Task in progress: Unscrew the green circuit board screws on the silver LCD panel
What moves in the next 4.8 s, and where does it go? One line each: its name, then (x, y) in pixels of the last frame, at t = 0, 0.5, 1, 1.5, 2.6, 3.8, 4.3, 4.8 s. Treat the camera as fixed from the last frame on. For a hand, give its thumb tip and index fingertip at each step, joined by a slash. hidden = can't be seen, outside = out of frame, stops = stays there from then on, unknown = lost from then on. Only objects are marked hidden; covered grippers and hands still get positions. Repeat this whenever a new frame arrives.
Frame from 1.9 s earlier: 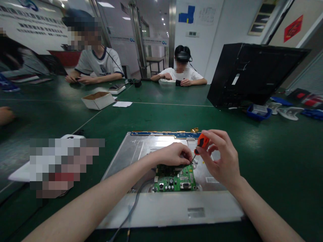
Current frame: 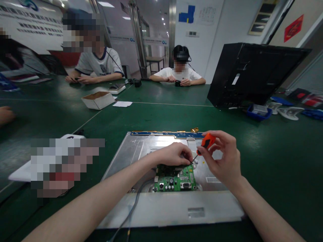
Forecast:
right hand: (201, 149)/(209, 134) (201, 149)/(208, 135) (201, 148)/(204, 133) (202, 147)/(208, 136) (206, 146)/(203, 131) (200, 148)/(212, 133) (202, 147)/(206, 130) (205, 146)/(204, 131)

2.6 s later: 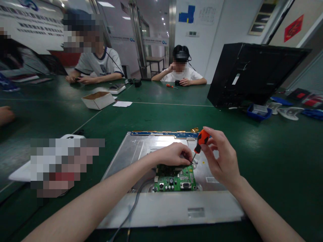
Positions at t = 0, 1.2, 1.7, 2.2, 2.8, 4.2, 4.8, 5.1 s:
right hand: (205, 146)/(203, 130) (200, 148)/(212, 133) (202, 147)/(206, 129) (204, 146)/(204, 131) (202, 148)/(208, 133) (201, 149)/(212, 134) (202, 147)/(208, 129) (201, 148)/(208, 131)

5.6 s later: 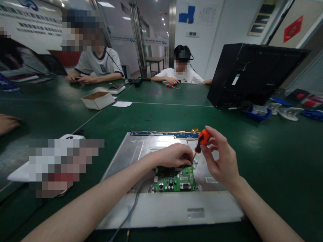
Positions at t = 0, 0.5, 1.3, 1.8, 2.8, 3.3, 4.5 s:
orange and black screwdriver: (201, 141) (202, 144) (204, 144) (201, 141) (202, 143) (210, 142) (229, 129)
left hand: (190, 166)/(191, 165) (190, 165)/(193, 164) (188, 164)/(192, 165) (188, 164)/(191, 165) (188, 164)/(193, 165) (189, 165)/(192, 165) (193, 154)/(194, 155)
right hand: (205, 146)/(205, 129) (202, 148)/(205, 132) (201, 148)/(207, 131) (205, 147)/(205, 128) (202, 148)/(205, 130) (206, 147)/(216, 130) (223, 133)/(240, 116)

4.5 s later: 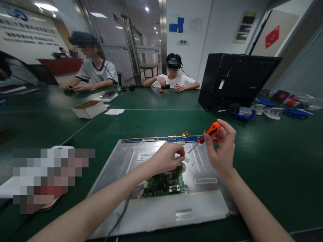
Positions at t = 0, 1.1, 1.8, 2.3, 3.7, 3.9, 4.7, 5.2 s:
orange and black screwdriver: (208, 133) (202, 147) (198, 152) (199, 152) (197, 154) (197, 154) (195, 154) (194, 154)
left hand: (182, 158)/(183, 159) (181, 188)/(184, 195) (177, 187)/(180, 187) (175, 180)/(180, 185) (179, 183)/(179, 189) (180, 190)/(184, 194) (180, 201)/(184, 204) (180, 192)/(184, 196)
right hand: (204, 136)/(216, 121) (199, 151)/(207, 136) (197, 156)/(204, 141) (197, 156)/(204, 141) (195, 158)/(201, 143) (195, 158)/(202, 142) (194, 158)/(199, 143) (193, 159)/(197, 144)

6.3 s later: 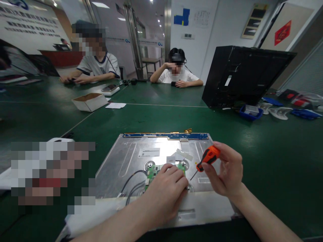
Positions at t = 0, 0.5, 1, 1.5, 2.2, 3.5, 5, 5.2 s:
orange and black screwdriver: (206, 159) (205, 160) (209, 162) (205, 169) (201, 171) stops
right hand: (203, 165)/(215, 146) (202, 167)/(214, 149) (206, 170)/(221, 149) (202, 179)/(214, 159) (200, 177)/(211, 158) (200, 179)/(210, 161) (201, 180)/(210, 160) (199, 178)/(210, 159)

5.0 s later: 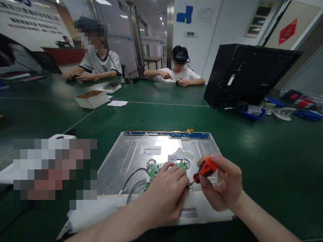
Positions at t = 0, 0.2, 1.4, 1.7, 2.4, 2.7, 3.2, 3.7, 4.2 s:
right hand: (203, 179)/(213, 159) (201, 177)/(213, 158) (204, 181)/(213, 159) (201, 175)/(211, 158) (203, 177)/(212, 158) (202, 177)/(211, 158) stops

